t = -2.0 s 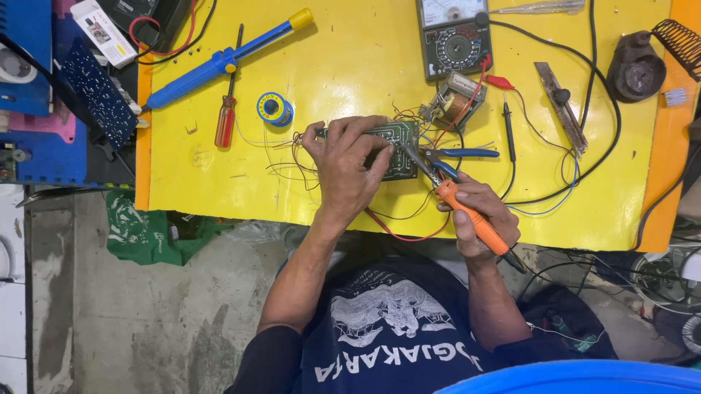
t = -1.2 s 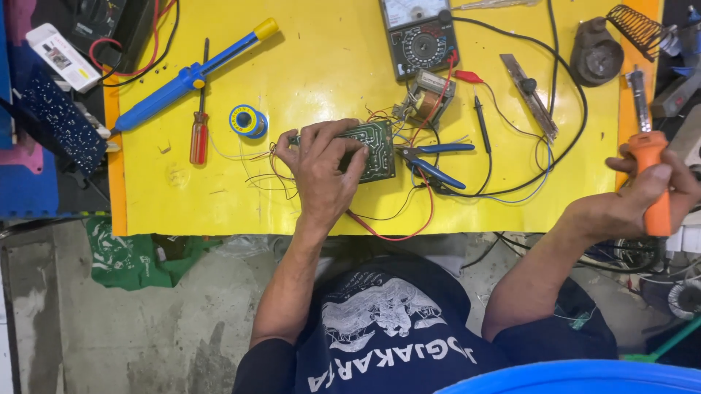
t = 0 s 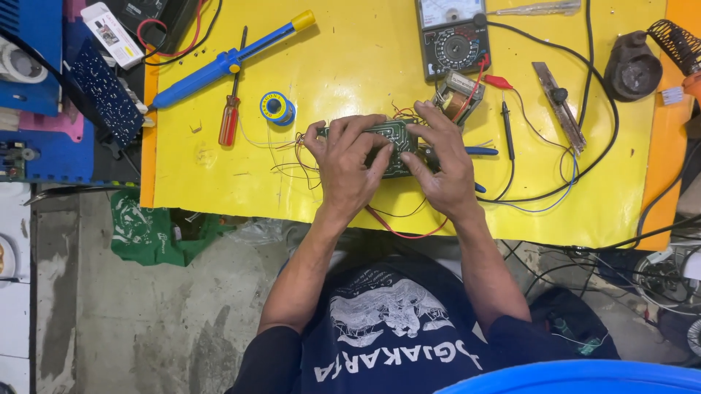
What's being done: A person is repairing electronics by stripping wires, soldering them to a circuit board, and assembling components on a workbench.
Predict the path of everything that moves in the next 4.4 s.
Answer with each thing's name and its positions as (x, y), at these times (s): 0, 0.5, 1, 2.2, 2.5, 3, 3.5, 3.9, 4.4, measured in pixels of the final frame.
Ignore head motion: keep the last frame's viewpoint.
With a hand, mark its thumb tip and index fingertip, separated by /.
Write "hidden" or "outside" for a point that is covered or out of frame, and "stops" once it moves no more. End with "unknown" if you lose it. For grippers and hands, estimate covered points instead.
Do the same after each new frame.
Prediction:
blue-handled wire cutters: (469, 160) (469, 160) (469, 160) (469, 160) (469, 160) (469, 160) (469, 160) (469, 160) (463, 177)
left hand: (394, 142)/(389, 144) (383, 149)/(381, 147) (381, 147)/(380, 146) (379, 145)/(377, 146) (378, 145)/(378, 145) (380, 146)/(379, 148) (382, 142)/(380, 143) stops
right hand: (402, 151)/(407, 125) (406, 148)/(404, 136) (407, 148)/(398, 137) (405, 150)/(397, 142) (405, 148)/(401, 142) (404, 152)/(393, 145) (405, 151)/(390, 146) (434, 161)/(449, 134) (468, 178)/(467, 160)

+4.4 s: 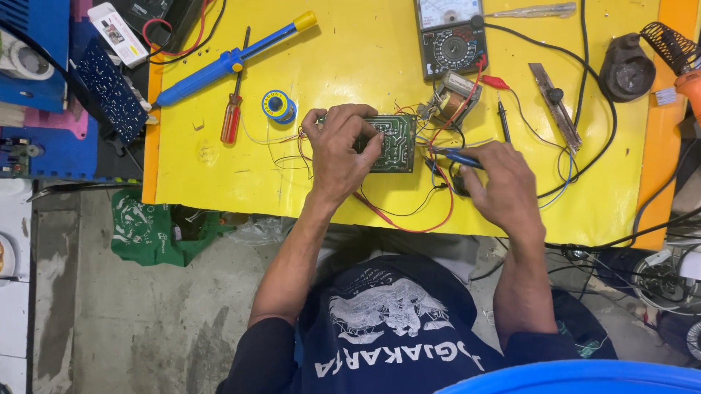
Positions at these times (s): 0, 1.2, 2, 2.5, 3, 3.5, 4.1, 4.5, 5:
blue-handled wire cutters: (456, 160) (391, 194) (389, 186) (388, 183) (384, 183) (389, 187) (420, 113) (424, 109) (428, 112)
left hand: (384, 133)/(379, 135) (385, 143)/(378, 144) (384, 143)/(377, 145) (385, 144)/(378, 146) (385, 144)/(378, 146) (382, 142)/(376, 143) (365, 124)/(365, 127) (337, 108)/(330, 85) (357, 137)/(330, 118)
right hand: (462, 171)/(461, 153) (400, 181)/(381, 182) (398, 173)/(382, 194) (396, 171)/(382, 197) (395, 171)/(380, 200) (394, 173)/(376, 182) (411, 117)/(412, 111) (411, 119)/(415, 114) (414, 118)/(414, 120)

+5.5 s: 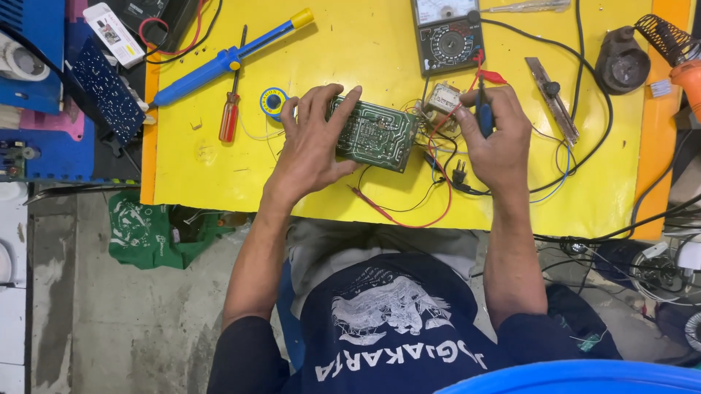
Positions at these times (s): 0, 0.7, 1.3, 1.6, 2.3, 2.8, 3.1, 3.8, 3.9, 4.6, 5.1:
green circuit board: (372, 134) (383, 155) stops
blue-handled wire cutters: (484, 112) (495, 93) (450, 147) (442, 155) (440, 156) (439, 154) (451, 155) (445, 162) (443, 162) (435, 159) (435, 159)
small metal transformer: (445, 105) (453, 90) (456, 96) stops
left hand: (356, 165)/(360, 92) (398, 181)/(357, 135) (393, 146)/(395, 145) (396, 145)/(396, 143) (388, 143)/(391, 141) (376, 150)/(387, 137) (384, 144)/(382, 134) (404, 141)/(404, 137) stops
right hand: (463, 109)/(462, 101) (459, 106)/(467, 70) (430, 144)/(437, 121) (424, 153)/(427, 128) (420, 154)/(423, 128) (417, 150)/(423, 127) (427, 155)/(434, 125) (425, 161)/(428, 131) (423, 164)/(424, 136) (416, 162)/(417, 139) (417, 159)/(420, 139)

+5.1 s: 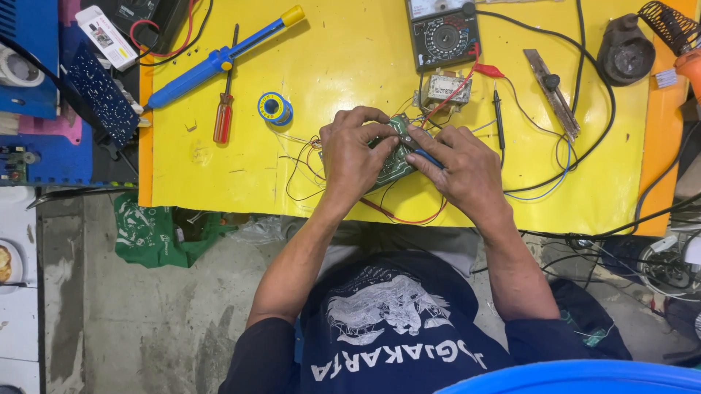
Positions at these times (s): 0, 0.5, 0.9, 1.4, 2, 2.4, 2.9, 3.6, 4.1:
blue-handled wire cutters: (426, 156) (427, 153) (427, 149) (426, 148) (424, 157) (415, 160) (496, 144) stops
left hand: (396, 140)/(397, 138) (396, 138)/(396, 136) (393, 136)/(396, 135) (393, 136)/(397, 134) (398, 137)/(398, 137) (397, 135)/(399, 137) (403, 139)/(399, 134) (384, 127)/(385, 123) (309, 197)/(308, 195)
right hand: (410, 156)/(413, 135) (410, 155)/(413, 132) (411, 153)/(413, 126) (412, 152)/(411, 129) (410, 158)/(411, 137) (406, 156)/(409, 137) (480, 133)/(502, 113) (684, 118)/(670, 109) unknown

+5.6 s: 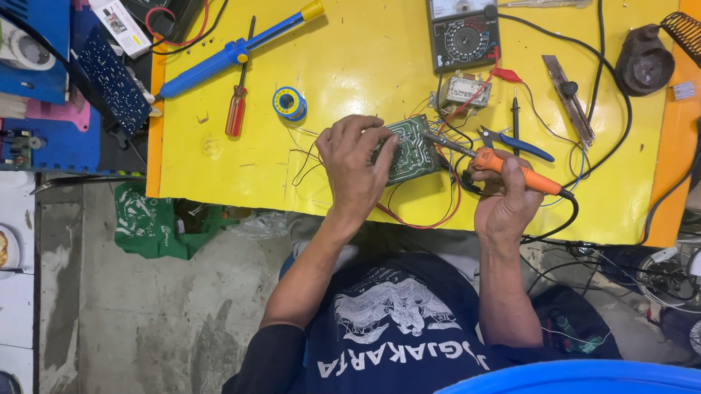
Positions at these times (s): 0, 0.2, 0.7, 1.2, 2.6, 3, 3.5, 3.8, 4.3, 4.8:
orange soldering iron: (493, 163) (495, 163) (499, 165) (496, 164) (495, 164) (496, 164) (495, 164) (495, 164) (503, 161) (456, 138)
left hand: (396, 136)/(392, 135) (397, 140)/(395, 141) (406, 145)/(404, 146) (405, 145)/(403, 147) (408, 144)/(405, 144) (407, 143)/(403, 143) (408, 144)/(405, 144) (409, 143)/(405, 144) (382, 138)/(382, 139) (366, 127)/(364, 100)
right hand: (511, 162)/(502, 151) (514, 164)/(506, 153) (519, 164)/(509, 154) (518, 164)/(506, 155) (515, 163)/(505, 155) (518, 163)/(509, 155) (516, 163)/(505, 153) (515, 164)/(504, 154) (516, 171)/(515, 153) (426, 167)/(455, 138)

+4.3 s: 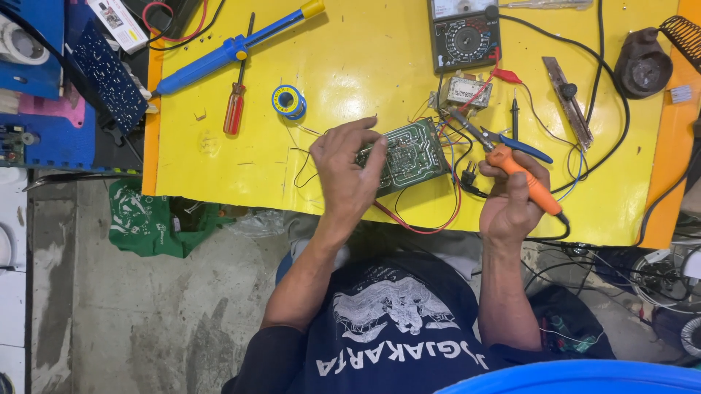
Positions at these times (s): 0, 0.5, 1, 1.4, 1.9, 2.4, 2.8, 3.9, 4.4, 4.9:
orange soldering iron: (504, 161) (458, 138) (470, 140) (463, 136) (450, 119) (444, 119) (443, 125) (430, 133) (434, 134) (443, 129)
left hand: (383, 138)/(383, 138) (366, 126)/(365, 98) (397, 159)/(387, 115) (387, 203)/(379, 132) (420, 140)/(416, 133) (408, 141)/(406, 141) (404, 146)/(406, 140) (401, 143)/(401, 137) (405, 138)/(401, 130) (407, 188)/(410, 157)
right hand: (517, 171)/(516, 153) (427, 166)/(456, 138) (432, 169)/(467, 142) (433, 166)/(460, 140) (432, 152)/(445, 124) (431, 151)/(439, 128) (429, 151)/(433, 133) (425, 154)/(419, 141) (425, 155)/(423, 143) (429, 155)/(433, 138)

